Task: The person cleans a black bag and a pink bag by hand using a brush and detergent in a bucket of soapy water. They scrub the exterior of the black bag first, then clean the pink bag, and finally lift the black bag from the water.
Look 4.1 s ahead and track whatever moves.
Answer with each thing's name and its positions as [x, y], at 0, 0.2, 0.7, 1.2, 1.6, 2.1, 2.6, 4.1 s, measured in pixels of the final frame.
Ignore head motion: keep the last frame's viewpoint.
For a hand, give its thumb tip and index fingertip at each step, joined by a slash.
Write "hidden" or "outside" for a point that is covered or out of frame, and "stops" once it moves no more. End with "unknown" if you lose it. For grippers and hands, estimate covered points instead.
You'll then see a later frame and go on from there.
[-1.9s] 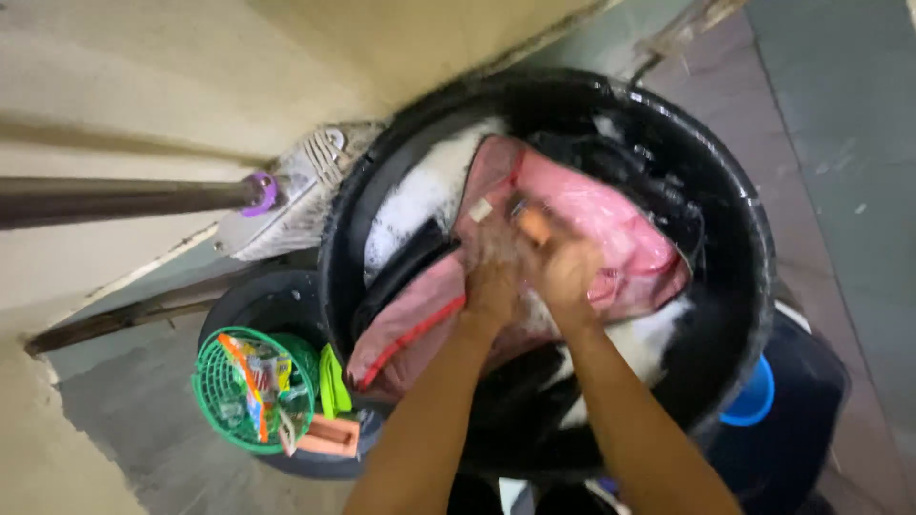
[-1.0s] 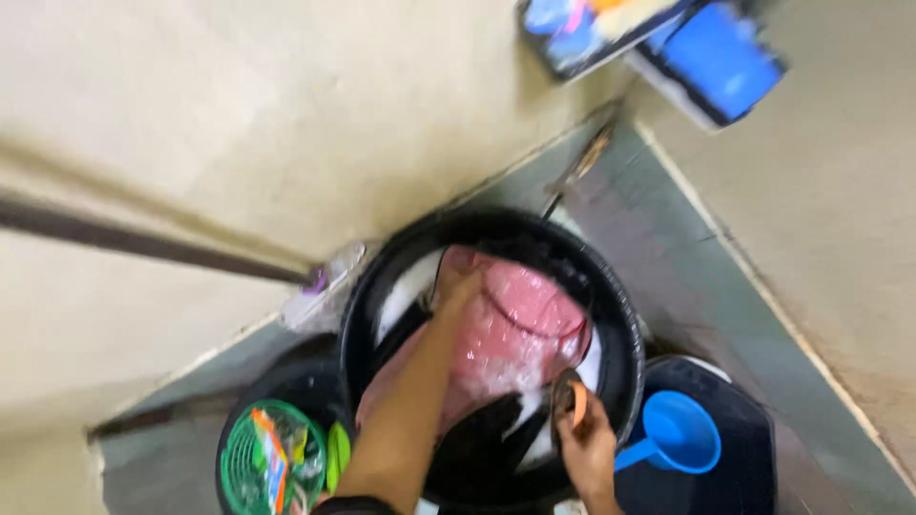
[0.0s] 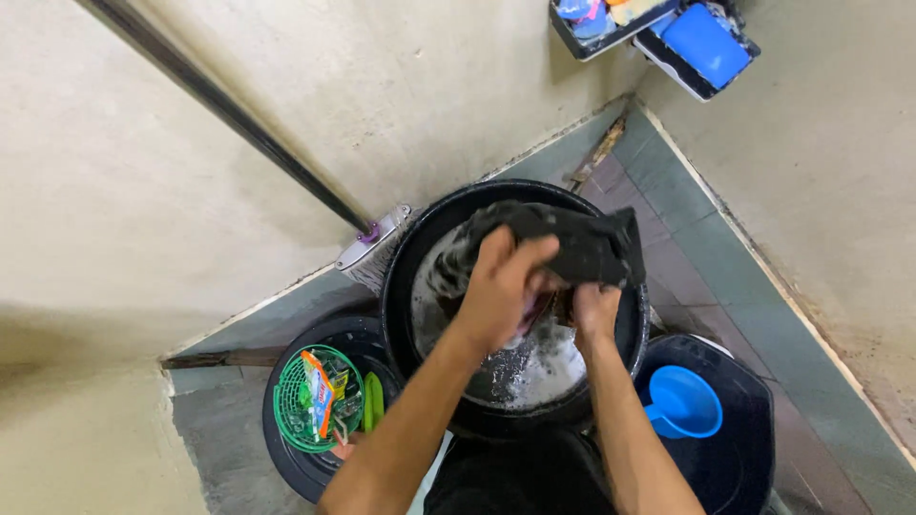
black bag with pink striped lining: [551, 257] [538, 252] [506, 280] [470, 264] [485, 295] [501, 283] [501, 267] [484, 257]
orange scrub brush: hidden hidden hidden hidden hidden [622, 341] [539, 317] [485, 328]
left hand: [547, 243]/[547, 247] [535, 273]/[540, 276] [460, 273]/[473, 275] [379, 244]/[381, 236] [402, 296]/[403, 262] [491, 231]/[478, 204] [528, 273]/[558, 232] [488, 259]/[495, 214]
right hand: [587, 271]/[585, 268] [565, 264]/[564, 259] [540, 310]/[557, 300] [561, 302]/[557, 289] [571, 334]/[582, 312] [588, 341]/[627, 336] [537, 326]/[550, 305] [477, 289]/[480, 271]

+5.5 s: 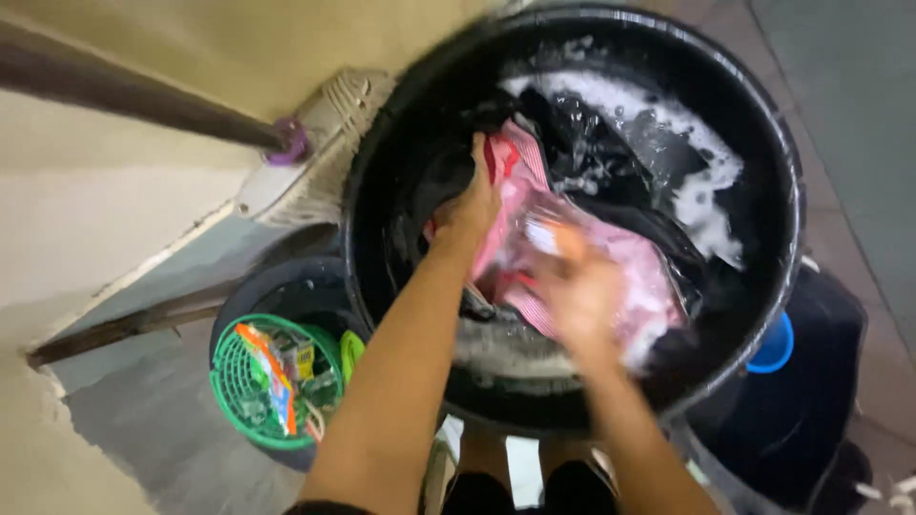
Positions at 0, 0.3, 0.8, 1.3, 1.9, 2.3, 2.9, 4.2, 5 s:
black bag with pink striped lining: [565, 229] [545, 219] [536, 216] [549, 223] [540, 214] [532, 226] [540, 229] [519, 207] [528, 287]
orange scrub brush: [551, 237] [619, 240] [628, 259] [617, 262] [517, 217] [597, 255] [507, 246] hidden hidden
left hand: [496, 185]/[475, 130] [486, 163]/[462, 117] [481, 169]/[449, 117] [498, 180]/[460, 130] [492, 172]/[452, 127] [487, 178]/[446, 124] [492, 179]/[448, 123] [517, 249]/[462, 196] [391, 283]/[420, 285]
right hand: [549, 256]/[567, 240] [584, 238]/[600, 221] [578, 245]/[602, 235] [568, 264]/[583, 233] [533, 243]/[527, 210] [571, 257]/[591, 242] [556, 246]/[578, 235] [560, 276]/[573, 243] [561, 269]/[552, 242]

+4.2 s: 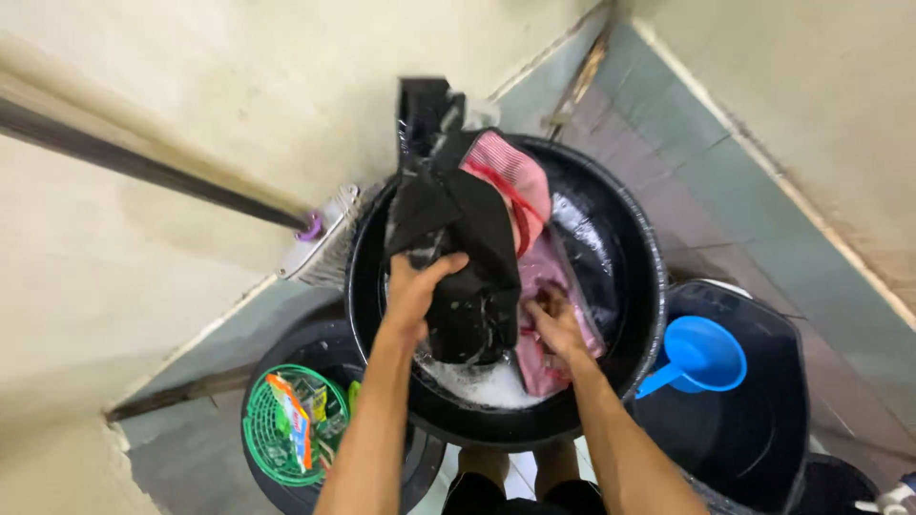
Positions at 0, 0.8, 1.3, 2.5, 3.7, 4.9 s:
black bag with pink striped lining: [479, 250] [485, 299] [520, 293] [563, 292] [517, 312] [470, 349]
orange scrub brush: hidden hidden hidden hidden [626, 425] [599, 414]
left hand: [465, 262]/[436, 238] [392, 284]/[411, 295] [428, 294]/[448, 309] [406, 242]/[467, 257] [443, 293]/[436, 266] [385, 411]/[392, 394]
right hand: [521, 305]/[532, 283] [510, 290]/[505, 274] [555, 274]/[549, 259] [527, 296]/[521, 283] [613, 396]/[600, 387] [596, 385]/[600, 393]

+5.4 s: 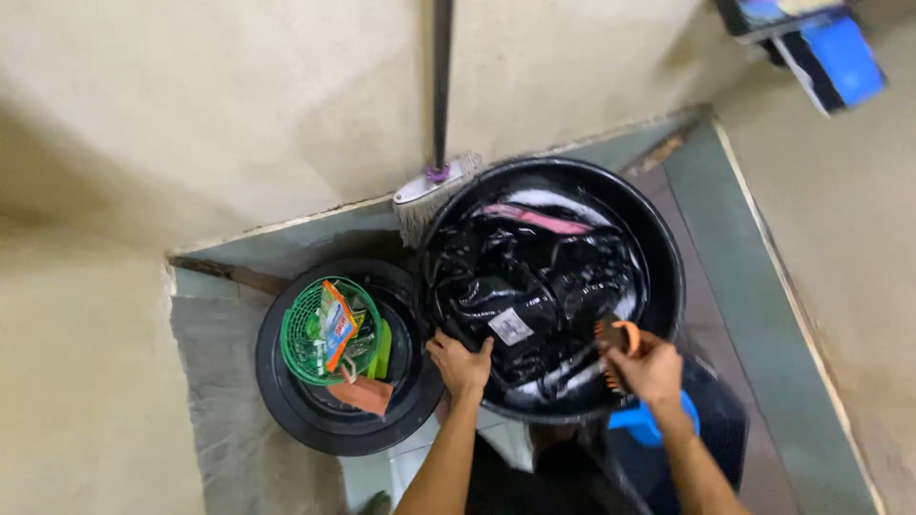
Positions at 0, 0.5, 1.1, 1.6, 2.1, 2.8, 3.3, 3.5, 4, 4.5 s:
black bag with pink striped lining: [532, 300] [552, 269] [549, 271] [560, 284] [567, 278] [551, 287] [550, 304] [536, 294] [545, 301] [552, 290]
orange scrub brush: [618, 349] [584, 243] [508, 269] [514, 265] [510, 253] [559, 259] [589, 319] [571, 318] [485, 327] [472, 314]
left hand: [489, 341]/[437, 330] [466, 297]/[457, 296] [459, 294]/[454, 298] [465, 304]/[448, 301] [479, 275]/[467, 288] [462, 290]/[455, 308] [467, 301]/[440, 288] [462, 295]/[421, 281] [453, 300]/[439, 289] [451, 299]/[442, 283]
right hand: [606, 346]/[627, 335] [555, 252]/[565, 258] [522, 274]/[526, 268] [525, 274]/[528, 268] [514, 251]/[521, 242] [544, 269]/[556, 257] [580, 335]/[597, 309] [561, 333]/[588, 306] [494, 330]/[508, 324] [491, 310]/[499, 303]

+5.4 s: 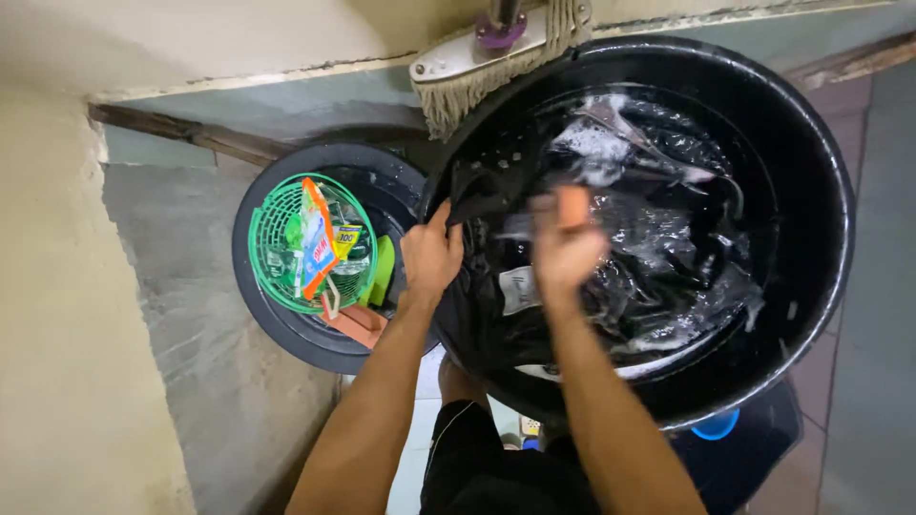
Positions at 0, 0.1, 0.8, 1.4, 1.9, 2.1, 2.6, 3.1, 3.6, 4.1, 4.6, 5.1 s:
black bag with pink striped lining: [594, 257] [591, 254] [586, 245] [595, 244] [605, 252] [613, 245] [614, 249] [660, 241] [767, 343] [846, 311] [755, 254] [782, 385]
orange scrub brush: [570, 207] [498, 225] [668, 233] [597, 254] [685, 251] [691, 259] [678, 252] [609, 287] [662, 334] [631, 279] [599, 263] [614, 314]
left hand: [457, 221]/[450, 198] [454, 218]/[448, 195] [448, 219]/[441, 195] [449, 213]/[444, 191] [514, 235]/[476, 178] [584, 281]/[548, 188] [569, 234]/[538, 187] [648, 291]/[654, 279] outside unknown
right hand: [543, 203]/[566, 207] [502, 224]/[524, 223] [632, 219]/[652, 231] [569, 246]/[581, 238] [667, 248]/[733, 235] [656, 256]/[776, 245] [666, 242]/[715, 241] [598, 302]/[676, 298] [670, 342]/[699, 318] [708, 239]/[692, 218] [639, 232]/[632, 230] [644, 289]/[651, 281]

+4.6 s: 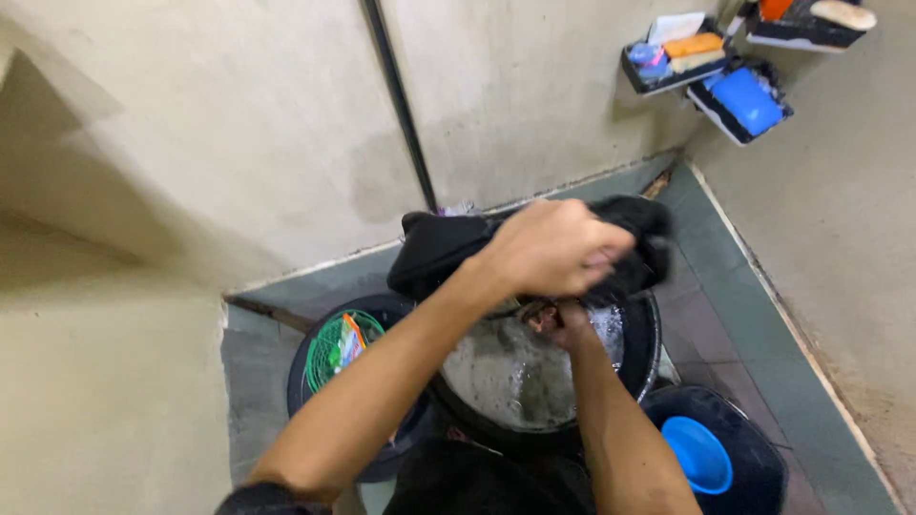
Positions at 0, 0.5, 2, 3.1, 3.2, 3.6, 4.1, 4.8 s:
black bag with pink striped lining: [537, 250] [554, 281] [618, 278] [572, 270] [572, 271] [574, 278] [579, 286] [590, 286]
orange scrub brush: [540, 318] [589, 373] [593, 401] stops
left hand: [600, 274]/[598, 268] [587, 269]/[585, 258] [575, 269]/[580, 225] [540, 254]/[544, 249] [534, 249]/[546, 251] [546, 270]/[548, 281] [553, 273]/[563, 270] [557, 260]/[560, 242]
right hand: [545, 288]/[543, 290] [589, 339]/[595, 337] [677, 244]/[643, 217] [626, 311]/[590, 292] [640, 305]/[611, 285] [603, 293]/[633, 255] [596, 330]/[597, 286] [599, 344]/[608, 290]

